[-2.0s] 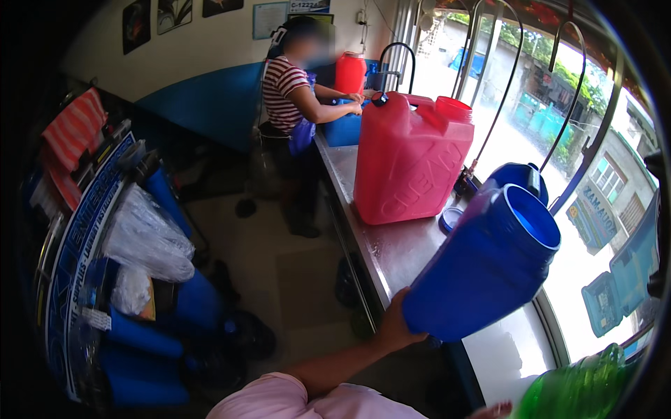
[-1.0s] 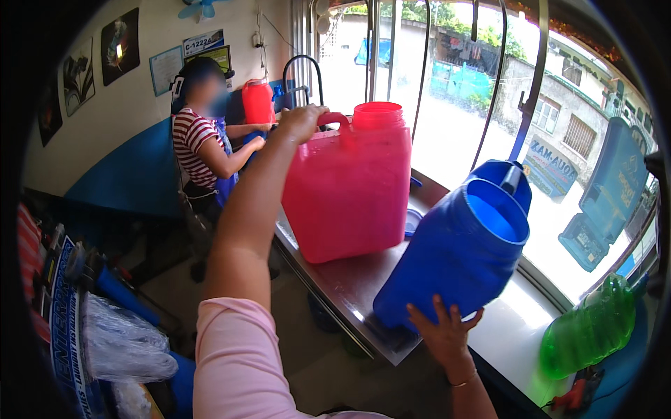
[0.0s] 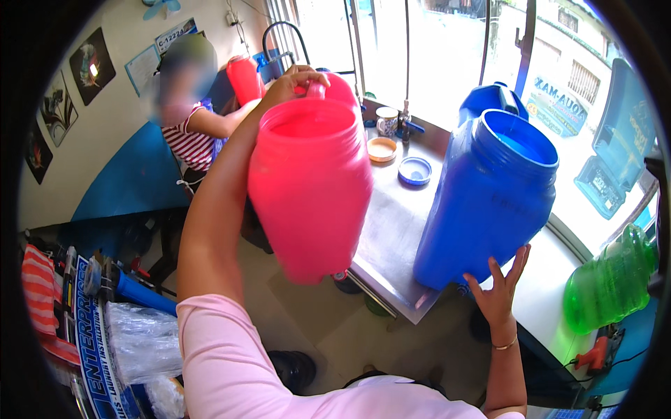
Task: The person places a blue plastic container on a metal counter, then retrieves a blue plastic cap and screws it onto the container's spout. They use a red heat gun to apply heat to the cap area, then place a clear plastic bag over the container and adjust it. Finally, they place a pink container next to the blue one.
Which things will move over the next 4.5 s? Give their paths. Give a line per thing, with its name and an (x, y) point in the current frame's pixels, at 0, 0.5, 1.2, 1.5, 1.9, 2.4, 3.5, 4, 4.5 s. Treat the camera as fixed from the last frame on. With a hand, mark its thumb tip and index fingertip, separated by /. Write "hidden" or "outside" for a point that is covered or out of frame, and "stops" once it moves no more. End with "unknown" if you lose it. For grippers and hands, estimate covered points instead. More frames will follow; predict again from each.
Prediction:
blue plastic water container: (486, 197) (489, 197) (489, 199) (447, 187) (472, 194) (461, 215) (425, 214) stops
pink plastic water container: (311, 180) (343, 186) (350, 180) (326, 161) (318, 166) outside stops
left hand: (321, 103)/(326, 85) (351, 102)/(361, 83) (365, 277)/(310, 249) (327, 240)/(289, 211) (366, 273)/(335, 248) (424, 311)/(379, 274) (372, 285)/(349, 268) outside outside
right hand: (470, 274)/(484, 257) (467, 271)/(526, 247) (471, 269)/(507, 242) (510, 247)/(501, 226) (512, 193)/(493, 184) (495, 212)/(483, 206) (426, 339)/(430, 324) (386, 391)/(377, 388) outside

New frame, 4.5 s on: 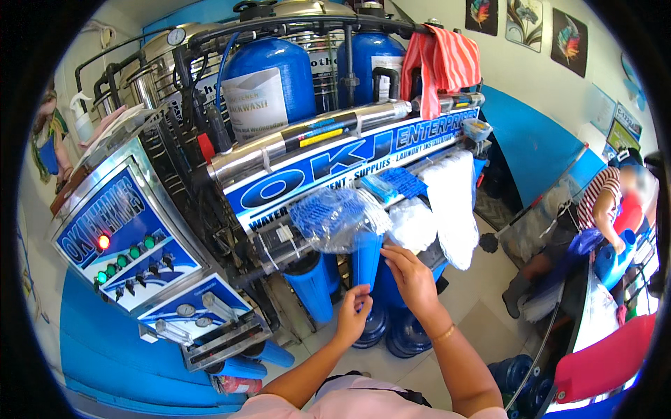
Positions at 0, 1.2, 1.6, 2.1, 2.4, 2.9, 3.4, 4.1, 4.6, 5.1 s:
left hand: (371, 300)/(367, 289) (373, 299)/(375, 291) (306, 252)/(338, 240) (307, 244)/(344, 231) (307, 245)/(342, 232) (364, 262)/(363, 243) (341, 240)/(362, 238) (343, 234)/(351, 230) stops
right hand: (390, 263)/(385, 250) (336, 219)/(330, 205) (349, 235)/(333, 220) (351, 234)/(340, 224) (354, 236)/(344, 226) (359, 237)/(353, 226) (369, 249)/(361, 236) (374, 254)/(368, 242) (381, 249)/(375, 238) (382, 249)/(381, 241)

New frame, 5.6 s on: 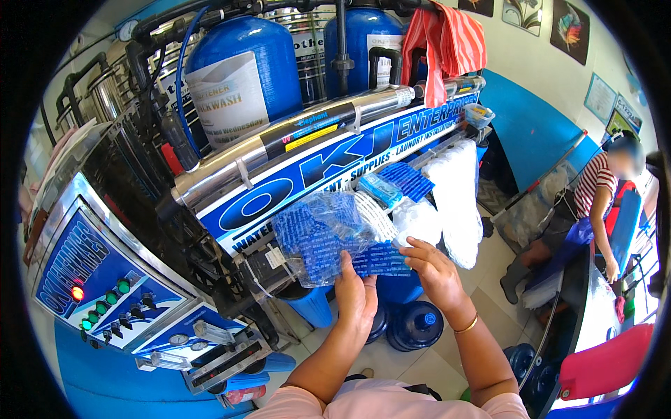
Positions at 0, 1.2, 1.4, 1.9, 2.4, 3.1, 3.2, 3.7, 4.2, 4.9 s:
blue printed plastic seal: (382, 260) (385, 259) (377, 261) (352, 260) (356, 260) (360, 260) (354, 264) (354, 262) (366, 249) (449, 313)
left hand: (342, 253)/(351, 245) (364, 256)/(361, 251) (356, 263)/(366, 259) (337, 273)/(350, 260) (353, 277)/(350, 260) (350, 278)/(349, 258) (353, 286)/(352, 264) (347, 279)/(338, 271) (354, 284)/(342, 273) (430, 328)/(436, 319)
right hand: (415, 266)/(412, 261) (402, 267)/(398, 263) (372, 274)/(372, 259) (373, 271)/(365, 256) (345, 260)/(337, 251) (367, 275)/(374, 270) (364, 275)/(369, 271) (374, 267)/(373, 258) (350, 245)/(357, 242) (437, 308)/(451, 299)

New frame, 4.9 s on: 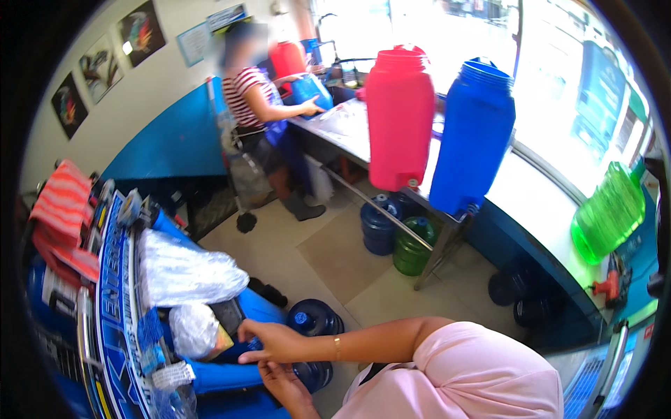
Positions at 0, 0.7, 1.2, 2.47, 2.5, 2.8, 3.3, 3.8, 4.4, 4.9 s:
blue printed plastic seal: (255, 345) (458, 273) (394, 234) (415, 233) (416, 234) (423, 226) (423, 221) (422, 222) (428, 219) (418, 219)
left hand: (268, 363)/(266, 352) (450, 275)/(449, 272) (391, 233)/(390, 232) (412, 228)/(414, 223) (413, 231)/(416, 226) (418, 232)/(421, 228) (420, 221)/(418, 214) (414, 218)/(416, 217) (425, 222)/(419, 219) (416, 218)/(414, 215)
right hand: (243, 360)/(243, 338) (467, 271)/(459, 272) (427, 215)/(411, 199) (428, 217)/(428, 204) (431, 219)/(431, 206) (432, 223)/(426, 223) (433, 213)/(431, 212) (431, 213)/(431, 213) stops

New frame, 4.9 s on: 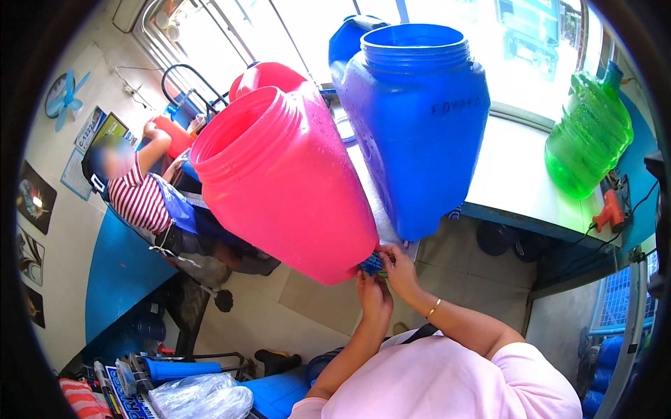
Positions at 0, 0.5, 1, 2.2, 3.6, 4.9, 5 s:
blue printed plastic seal: (371, 264) (363, 263) (362, 262) (353, 270) (369, 287) (365, 263) (364, 263)
left hand: (368, 265)/(365, 261) (363, 269)/(359, 263) (370, 267)/(350, 261) (364, 262)/(345, 268) (376, 275)/(361, 271) (354, 265)/(354, 263) (358, 262)/(356, 260)
right hand: (381, 255)/(380, 251) (377, 257)/(376, 247) (377, 268)/(372, 255) (454, 275)/(448, 273) (376, 276)/(373, 271) (369, 250)/(370, 254) (370, 250)/(371, 252)

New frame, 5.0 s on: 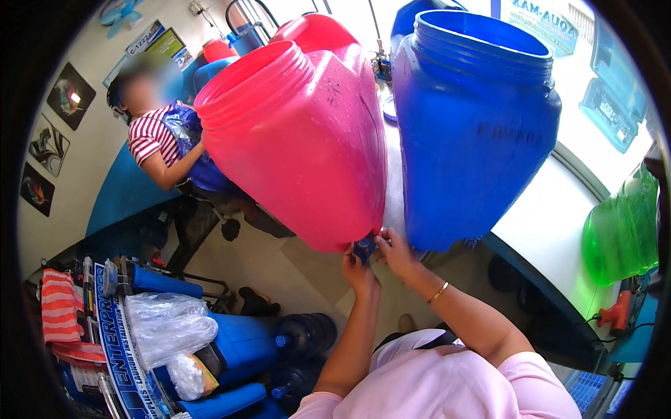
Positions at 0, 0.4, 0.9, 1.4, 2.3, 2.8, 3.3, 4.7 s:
blue printed plastic seal: (364, 248) (365, 246) (357, 243) (340, 233) stops
red heat gun: (618, 311) (618, 311) (618, 311) (618, 311) (583, 363) (489, 328) (441, 288) (421, 303)
left hand: (358, 245)/(358, 242) (371, 264)/(347, 258) (366, 244)/(344, 241) (349, 225)/(329, 224) (346, 233)/(336, 229) (341, 229)/(334, 226) (336, 230)/(329, 228) (317, 248)/(316, 243)
right hand: (375, 238)/(375, 240) (378, 235)/(379, 236) (455, 296)/(447, 290) (606, 312)/(609, 312) (567, 370)/(569, 363) (479, 354)/(484, 340) (429, 318)/(435, 292) (419, 327)/(421, 308)

